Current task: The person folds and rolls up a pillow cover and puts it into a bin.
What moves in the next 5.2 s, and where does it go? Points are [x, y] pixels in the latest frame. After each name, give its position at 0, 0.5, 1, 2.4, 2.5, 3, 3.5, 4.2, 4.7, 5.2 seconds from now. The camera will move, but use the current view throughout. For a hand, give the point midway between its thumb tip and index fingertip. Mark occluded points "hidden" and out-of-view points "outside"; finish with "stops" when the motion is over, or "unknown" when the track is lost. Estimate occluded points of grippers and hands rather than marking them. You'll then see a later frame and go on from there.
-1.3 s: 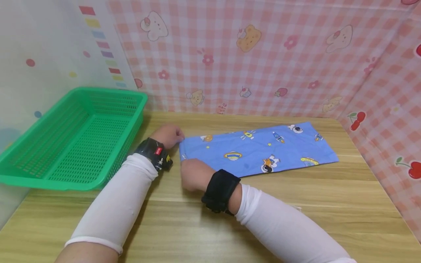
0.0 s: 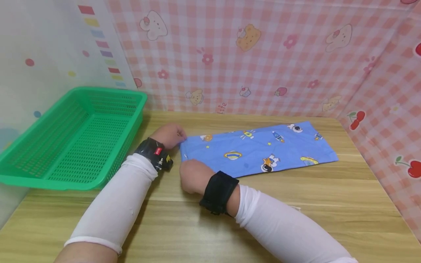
right hand: [187, 178] [188, 176] [193, 176] [197, 175] stops

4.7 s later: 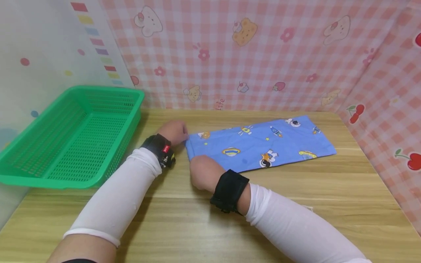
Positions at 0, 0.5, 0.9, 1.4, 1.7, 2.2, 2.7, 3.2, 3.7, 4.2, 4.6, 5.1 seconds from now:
left hand: [187, 137] [187, 136] [191, 136] [193, 136] [193, 136] [193, 137] [191, 138] [193, 137] [195, 137] [194, 139] stops
right hand: [195, 172] [197, 173] [199, 171] [202, 170] [201, 171] [199, 173] [196, 178] [202, 174] [202, 175] [203, 175] [203, 175] [199, 175]

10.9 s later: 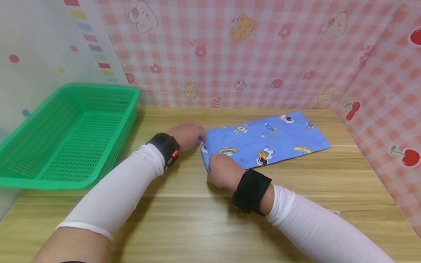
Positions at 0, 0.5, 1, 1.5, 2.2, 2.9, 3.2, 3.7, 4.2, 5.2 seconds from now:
right hand: [212, 174] [214, 174] [215, 174] [211, 177] [220, 174] [219, 170] [215, 175] [218, 171] stops

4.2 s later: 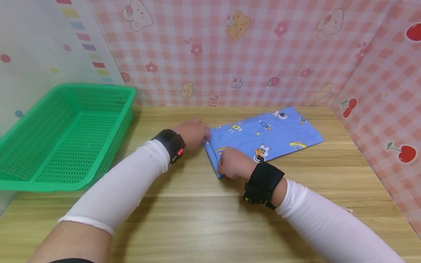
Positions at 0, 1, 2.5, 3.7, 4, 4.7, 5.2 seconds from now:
left hand: [206, 142] [204, 144] [210, 141] [208, 141] [211, 139] [214, 138] [209, 139]
right hand: [218, 171] [216, 172] [226, 170] [223, 169] [226, 167] [230, 168] [229, 165]

